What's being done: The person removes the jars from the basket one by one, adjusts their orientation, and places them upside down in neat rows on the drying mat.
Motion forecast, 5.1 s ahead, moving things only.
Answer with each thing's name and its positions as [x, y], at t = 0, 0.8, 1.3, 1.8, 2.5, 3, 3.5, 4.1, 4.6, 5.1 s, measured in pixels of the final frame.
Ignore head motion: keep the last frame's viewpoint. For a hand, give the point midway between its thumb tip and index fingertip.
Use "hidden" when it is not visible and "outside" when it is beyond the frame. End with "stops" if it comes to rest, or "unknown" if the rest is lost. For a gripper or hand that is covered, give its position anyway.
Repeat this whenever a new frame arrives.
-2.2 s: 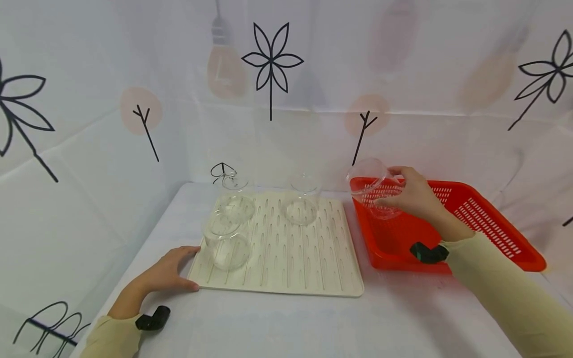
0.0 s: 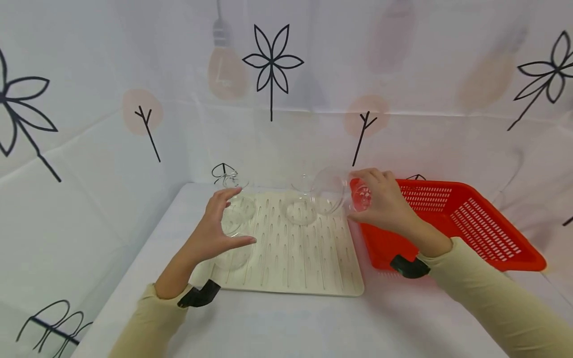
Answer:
clear plastic jar: [341, 194] [324, 207] [316, 213] [313, 215] [315, 211] [316, 204] [314, 200] [313, 195] [317, 194] [319, 193]
left hand: [257, 216] [294, 222] [305, 215] [310, 216] [303, 214] [298, 212] [294, 209] [295, 209] [300, 213] [295, 212]
right hand: [358, 196] [340, 210] [332, 216] [326, 218] [336, 205] [349, 200] [340, 212] [337, 206] [339, 196] [340, 195]

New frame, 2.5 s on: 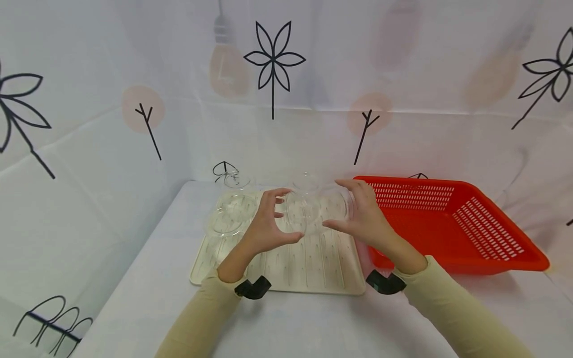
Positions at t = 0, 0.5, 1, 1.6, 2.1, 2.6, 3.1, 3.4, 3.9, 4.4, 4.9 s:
clear plastic jar: [317, 210] [318, 204] [316, 199] [315, 194] [318, 193] [321, 192] [322, 195] [322, 202] [315, 216] [310, 231] [308, 236]
left hand: [305, 213] [299, 211] [296, 208] [296, 208] [301, 212] [296, 211] [259, 213] [231, 214] [208, 230] [214, 247] [213, 259]
right hand: [338, 204] [351, 200] [342, 211] [339, 205] [341, 195] [342, 194] [341, 196] [339, 202] [333, 214] [329, 224] [328, 233]

